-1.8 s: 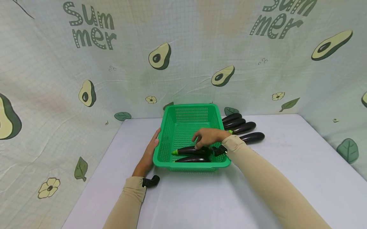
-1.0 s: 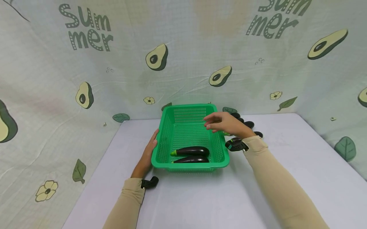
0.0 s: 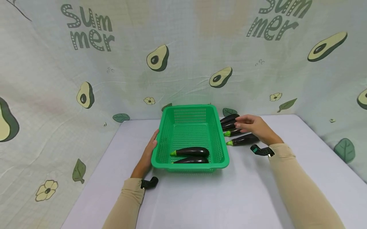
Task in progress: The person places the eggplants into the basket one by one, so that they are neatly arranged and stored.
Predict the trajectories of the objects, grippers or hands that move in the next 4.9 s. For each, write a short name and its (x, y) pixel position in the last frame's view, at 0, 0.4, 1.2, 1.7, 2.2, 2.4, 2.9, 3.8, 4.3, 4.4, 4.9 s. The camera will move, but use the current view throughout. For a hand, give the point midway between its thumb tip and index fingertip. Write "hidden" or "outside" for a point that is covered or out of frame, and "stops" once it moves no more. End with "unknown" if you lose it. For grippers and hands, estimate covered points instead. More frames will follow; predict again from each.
dark purple eggplant with green stem: (246, 140) (246, 140) (246, 140) (246, 140) (246, 140) (246, 140) (246, 139) (246, 132) (246, 130) (246, 129) (244, 126)
right hand: (239, 122) (250, 123) (260, 125) (259, 129) (255, 134) (254, 136) (253, 138) (257, 133) (256, 131) stops

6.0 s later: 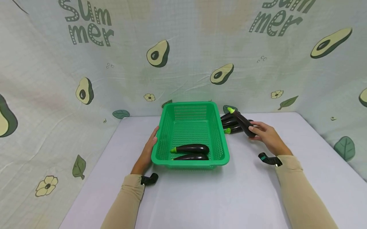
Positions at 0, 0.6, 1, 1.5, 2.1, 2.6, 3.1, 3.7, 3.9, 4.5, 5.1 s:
dark purple eggplant with green stem: (243, 123) (242, 121) (241, 120) (238, 119) (232, 120) (230, 119) (226, 120) (221, 121) (219, 122) (211, 119) (202, 118)
right hand: (252, 126) (251, 124) (249, 124) (246, 123) (242, 123) (240, 122) (238, 123) (231, 125) (230, 125) (222, 121) (212, 120)

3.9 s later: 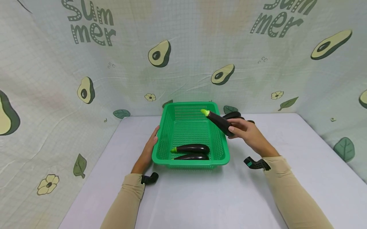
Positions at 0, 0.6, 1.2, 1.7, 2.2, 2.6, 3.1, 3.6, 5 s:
dark purple eggplant with green stem: (220, 122) (211, 119) (203, 119) (200, 118) (195, 121) (194, 121) (193, 123) (192, 125) (191, 133)
right hand: (230, 125) (223, 122) (212, 120) (209, 119) (204, 121) (203, 120) (201, 122) (200, 124) (197, 131)

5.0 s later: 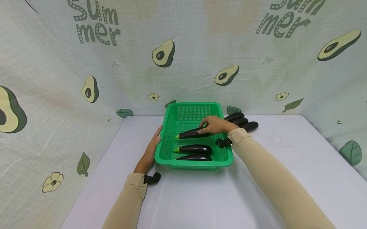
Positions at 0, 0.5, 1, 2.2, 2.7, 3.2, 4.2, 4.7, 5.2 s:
right hand: (200, 132) (199, 133) (199, 132) (227, 114) (237, 117) (245, 122) (257, 124) (254, 125) (251, 126)

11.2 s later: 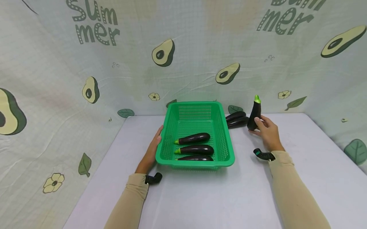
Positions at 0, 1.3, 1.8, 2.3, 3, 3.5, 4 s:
dark purple eggplant with green stem: (255, 114) (254, 109) (248, 106) (240, 104) (228, 100) (216, 103) (208, 106)
right hand: (260, 117) (258, 112) (252, 110) (244, 108) (232, 103) (221, 105) (213, 106)

